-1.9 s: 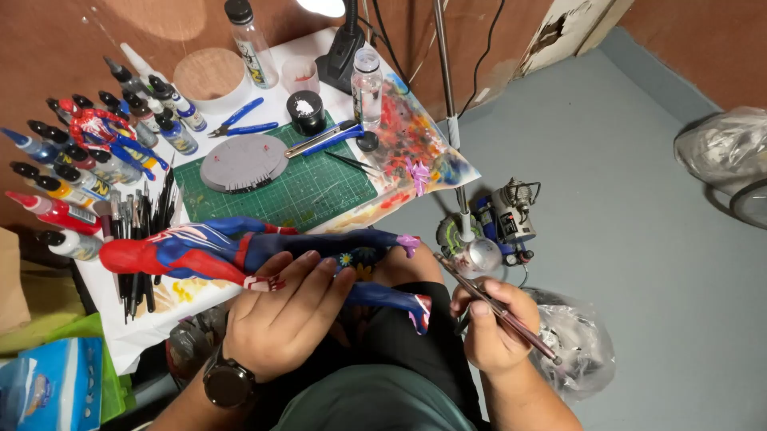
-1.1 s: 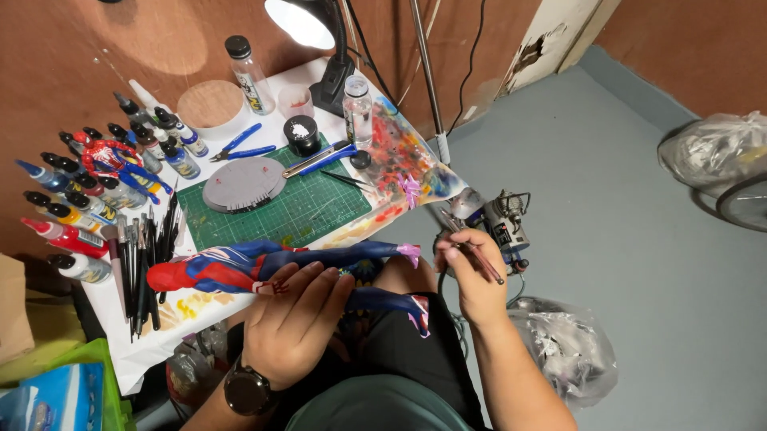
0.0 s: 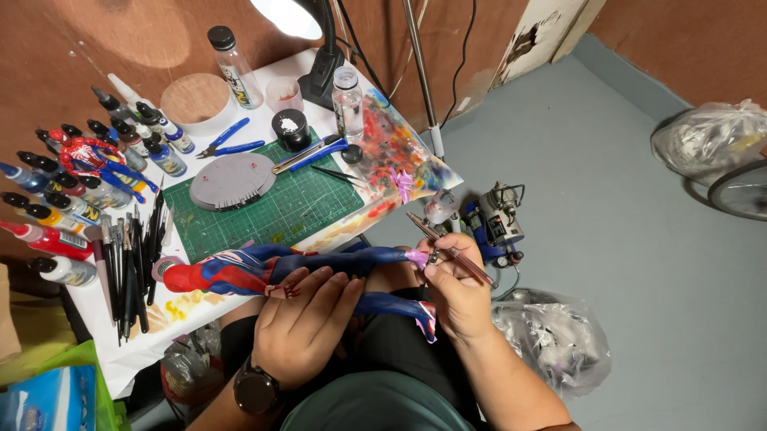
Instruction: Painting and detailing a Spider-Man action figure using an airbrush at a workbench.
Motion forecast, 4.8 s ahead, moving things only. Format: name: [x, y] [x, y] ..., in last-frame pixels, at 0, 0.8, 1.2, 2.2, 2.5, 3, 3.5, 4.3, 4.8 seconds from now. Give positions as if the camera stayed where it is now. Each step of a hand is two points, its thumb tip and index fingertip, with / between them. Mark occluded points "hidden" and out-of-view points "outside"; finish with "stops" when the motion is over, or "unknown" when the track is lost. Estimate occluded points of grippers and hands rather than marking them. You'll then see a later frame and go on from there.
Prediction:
large Spider-Man figure with taped feet: [285, 269] [264, 268] stops
airbrush with red handle: [448, 248] [484, 315] [471, 309] [466, 313] stops
right hand: [426, 270]/[440, 246] [468, 312]/[476, 291] [457, 306]/[465, 285] [453, 311]/[465, 294] stops

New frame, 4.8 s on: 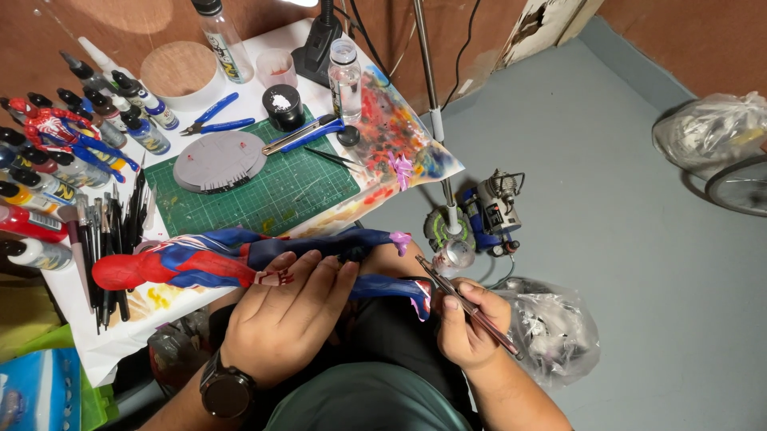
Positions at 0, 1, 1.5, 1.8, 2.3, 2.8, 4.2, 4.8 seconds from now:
left hand: [333, 295]/[351, 267] [336, 293]/[353, 266] [334, 295]/[352, 266] [333, 293]/[350, 265] [317, 274]/[337, 247] [308, 267]/[326, 244] stops
right hand: [452, 302]/[466, 291] [451, 302]/[466, 290] [449, 301]/[463, 289] [451, 300]/[465, 289] [452, 295]/[460, 278] stops

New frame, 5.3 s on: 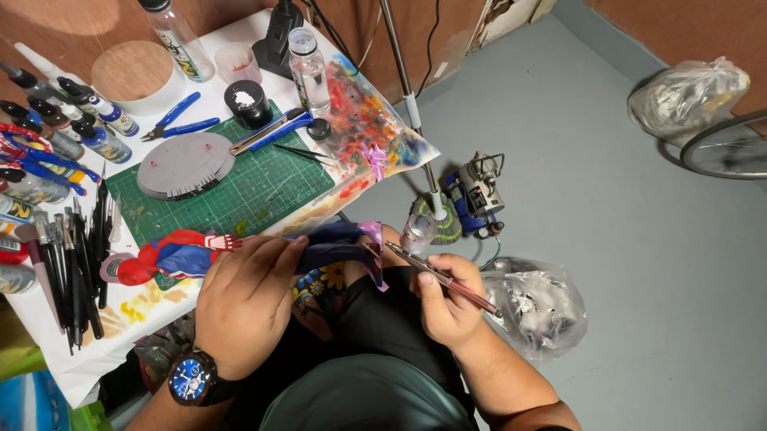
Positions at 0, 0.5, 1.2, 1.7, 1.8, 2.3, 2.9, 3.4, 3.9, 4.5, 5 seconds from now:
large Spider-Man figure with taped feet: [236, 254] [235, 255] [259, 261] [262, 260] [264, 260] [267, 257] [268, 258] [268, 260] [245, 241] stops
airbrush with red handle: [441, 278] [455, 277] [443, 236] [430, 250] [427, 251] [424, 250] [421, 254] [423, 258] [461, 270] [444, 281] [443, 280]
left hand: [286, 268]/[302, 241] [286, 266]/[299, 242] [303, 277]/[319, 256] [310, 283]/[328, 260] [313, 283]/[328, 262] [309, 277]/[327, 254] [303, 275]/[326, 250] [303, 277]/[324, 249] [292, 258]/[309, 234] stops
right hand: [427, 278]/[434, 261] [443, 276]/[449, 269] [419, 252]/[436, 236] [399, 260]/[411, 251] [398, 261]/[410, 255] [403, 260]/[409, 252] [405, 262]/[404, 258] [403, 266]/[407, 259] [450, 271]/[452, 253] [428, 278]/[433, 261] [430, 279]/[439, 268]

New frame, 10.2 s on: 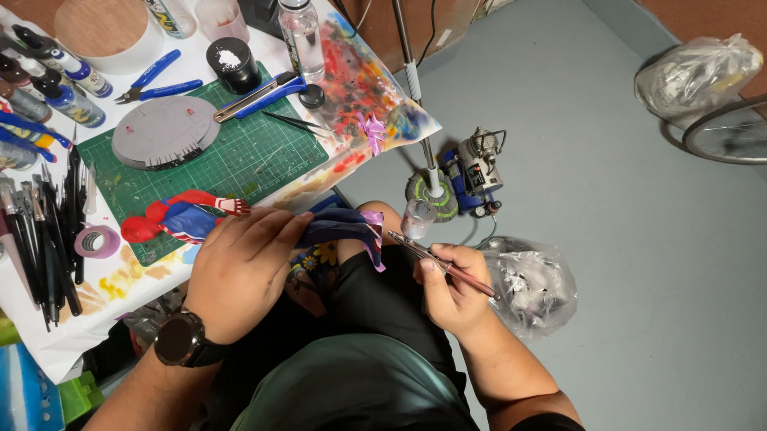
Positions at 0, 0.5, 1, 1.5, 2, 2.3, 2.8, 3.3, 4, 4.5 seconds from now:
large Spider-Man figure with taped feet: [241, 220] [238, 222] [224, 251] [167, 279] [272, 244] [312, 273] [311, 296] [280, 297] [165, 373] [251, 332]
airbrush with red handle: [442, 265] [462, 255] [488, 232] [516, 225] [504, 213] [503, 217] [500, 220] [495, 221] [461, 212] [483, 222]
left hand: [294, 244]/[307, 218] [288, 246]/[303, 217] [258, 265]/[279, 239] [245, 308]/[261, 291] [246, 206]/[250, 168] [278, 212]/[302, 186] [298, 225]/[321, 228] [254, 248]/[279, 226] [144, 378]/[169, 328] [244, 336]/[261, 307]
right hand: [428, 264]/[440, 254] [448, 254]/[458, 249] [477, 231]/[481, 223] [504, 221]/[515, 216] [494, 207]/[496, 203] [493, 215]/[496, 210] [490, 218]/[494, 213] [482, 221]/[489, 212] [456, 205]/[457, 205] [478, 219]/[484, 218]

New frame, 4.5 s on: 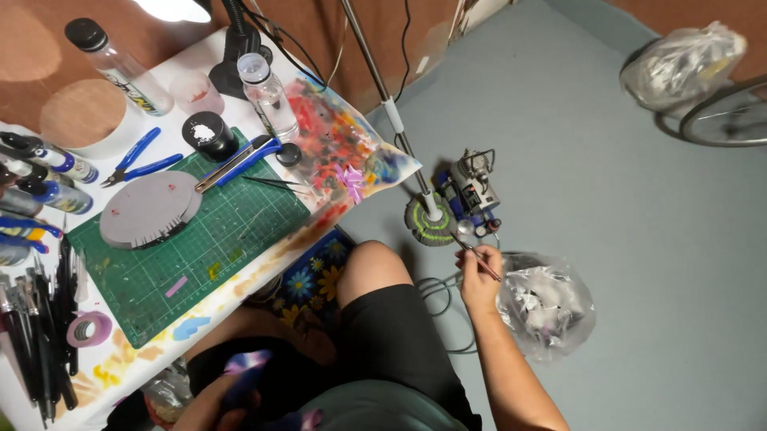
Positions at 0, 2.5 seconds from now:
airbrush with red handle: [476, 255] [497, 184]
right hand: [471, 252]/[477, 250] [494, 178]/[493, 179]

